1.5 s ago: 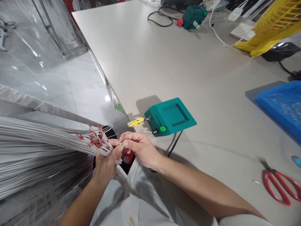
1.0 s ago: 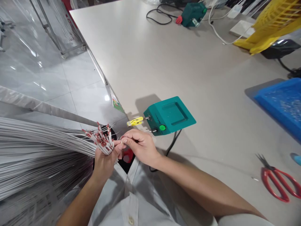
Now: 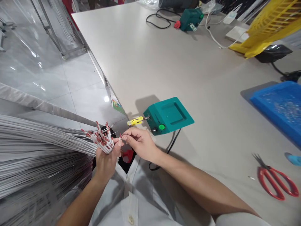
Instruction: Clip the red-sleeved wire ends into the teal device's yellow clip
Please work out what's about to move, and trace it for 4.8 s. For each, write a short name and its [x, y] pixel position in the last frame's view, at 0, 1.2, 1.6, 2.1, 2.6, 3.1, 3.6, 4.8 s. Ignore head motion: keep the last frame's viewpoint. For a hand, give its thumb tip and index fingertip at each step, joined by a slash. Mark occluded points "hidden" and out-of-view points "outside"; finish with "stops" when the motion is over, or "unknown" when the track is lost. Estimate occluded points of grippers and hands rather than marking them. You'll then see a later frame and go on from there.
bundle of white wires with red-sleeved ends: [104, 144] [102, 143] [112, 145] [111, 132] [115, 126] [117, 127] [104, 133] [106, 144]
left hand: [121, 142]/[125, 144] [120, 144]/[121, 145] [125, 146]/[124, 149] [125, 133]/[123, 124] [129, 128]/[125, 120] [130, 128]/[125, 120] [120, 132]/[122, 134] [122, 142]/[123, 144]
right hand: [124, 135]/[122, 141] [127, 141]/[125, 145] [128, 143]/[128, 146] [144, 120]/[136, 118] [144, 118]/[144, 124] [138, 126]/[133, 110] [132, 131]/[128, 123] [124, 138]/[125, 144]

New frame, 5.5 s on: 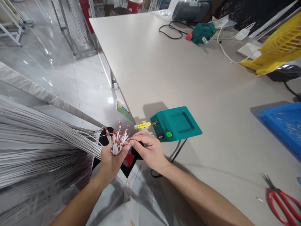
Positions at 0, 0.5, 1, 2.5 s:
bundle of white wires with red-sleeved ends: [116, 145] [112, 145] [117, 149] [119, 201]
left hand: [129, 146]/[128, 146] [126, 145]/[127, 149] [129, 152]/[130, 156] [126, 222]/[130, 222]
right hand: [131, 141]/[128, 143] [134, 141]/[129, 142] [134, 151]/[130, 153] [92, 176]/[89, 172]

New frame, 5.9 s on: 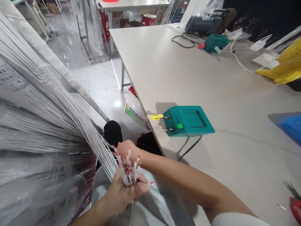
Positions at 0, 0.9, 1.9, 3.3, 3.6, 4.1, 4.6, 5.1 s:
bundle of white wires with red-sleeved ends: [128, 174] [125, 135] [121, 131] [126, 132] [132, 132] [134, 118] stops
left hand: [145, 185]/[145, 187] [138, 137]/[138, 142] [135, 132]/[135, 132] [141, 132]/[141, 132] [144, 132]/[143, 135] [147, 119]/[143, 113] stops
right hand: [113, 150]/[113, 145] [139, 131]/[139, 134] [144, 127]/[140, 130] [144, 127]/[141, 128] [151, 130]/[151, 135] [165, 115]/[159, 113] [164, 116]/[162, 119] [158, 123]/[153, 107]

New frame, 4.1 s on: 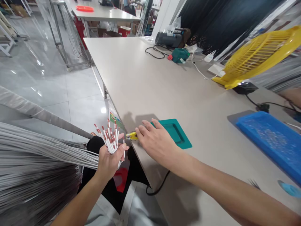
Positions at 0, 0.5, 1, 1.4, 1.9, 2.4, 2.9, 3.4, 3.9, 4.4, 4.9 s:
bundle of white wires with red-sleeved ends: [111, 143] [114, 140] [113, 141] [100, 150] [101, 158] [107, 160] [91, 159] [107, 161] [101, 154] [104, 161] [97, 161]
left hand: [125, 144]/[122, 134] [128, 142]/[124, 133] [126, 143]/[123, 134] [116, 151]/[117, 151] [115, 161]/[118, 162] [120, 160]/[121, 166] [106, 152]/[109, 149] [118, 160]/[120, 166] [114, 154]/[113, 163] [118, 160]/[120, 161] [116, 159]/[115, 160]
right hand: [143, 135]/[138, 131] [143, 135]/[142, 138] [138, 142]/[132, 126] [129, 149]/[124, 140] [119, 160]/[120, 165] [118, 151]/[119, 155] [119, 153]/[118, 158] [120, 155]/[120, 158] [122, 159]/[119, 159] [122, 156]/[118, 157] [117, 156]/[116, 158]

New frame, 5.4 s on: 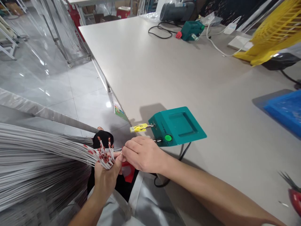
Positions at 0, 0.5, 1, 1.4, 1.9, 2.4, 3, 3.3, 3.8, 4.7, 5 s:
bundle of white wires with red-sleeved ends: [106, 159] [102, 157] [109, 156] [104, 152] [115, 136] [119, 136] [112, 139] [101, 146] [105, 156] [93, 151] [107, 154]
left hand: [121, 154]/[125, 156] [119, 153]/[121, 155] [123, 157]/[124, 160] [119, 150]/[116, 140] [130, 136]/[126, 126] [134, 137]/[129, 128] [127, 139]/[124, 131] [118, 145]/[120, 144] [120, 157]/[123, 153] [109, 145]/[111, 142] [121, 148]/[122, 143]
right hand: [124, 154]/[126, 153] [129, 146]/[127, 149] [126, 155]/[127, 157] [135, 140]/[133, 133] [147, 129]/[147, 129] [146, 131]/[150, 132] [139, 140]/[136, 118] [132, 146]/[125, 139] [128, 139]/[125, 143] [126, 143]/[127, 149] [127, 150]/[119, 152]

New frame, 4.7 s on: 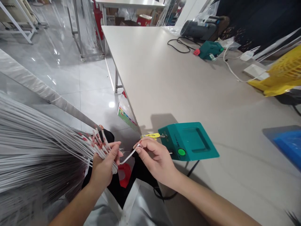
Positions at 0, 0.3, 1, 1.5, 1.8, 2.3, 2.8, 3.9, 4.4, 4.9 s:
bundle of white wires with red-sleeved ends: [101, 149] [115, 154] [114, 156] [118, 160] [107, 155] [110, 156] [108, 153] [125, 140] [131, 140] [125, 145]
left hand: [118, 145]/[119, 143] [130, 151]/[130, 146] [130, 153]/[130, 154] [131, 160]/[131, 164] [126, 158]/[125, 160] [126, 155]/[127, 158] [125, 153]/[128, 157] [142, 142]/[138, 133] [145, 144]/[141, 134] [140, 146]/[133, 134]
right hand: [138, 148]/[138, 154] [137, 155]/[129, 155] [136, 150]/[132, 154] [136, 159]/[132, 163] [128, 156]/[127, 158] [131, 152]/[127, 153] [138, 159]/[136, 160] [161, 137]/[158, 138] [159, 139]/[159, 138] [151, 148]/[150, 127]

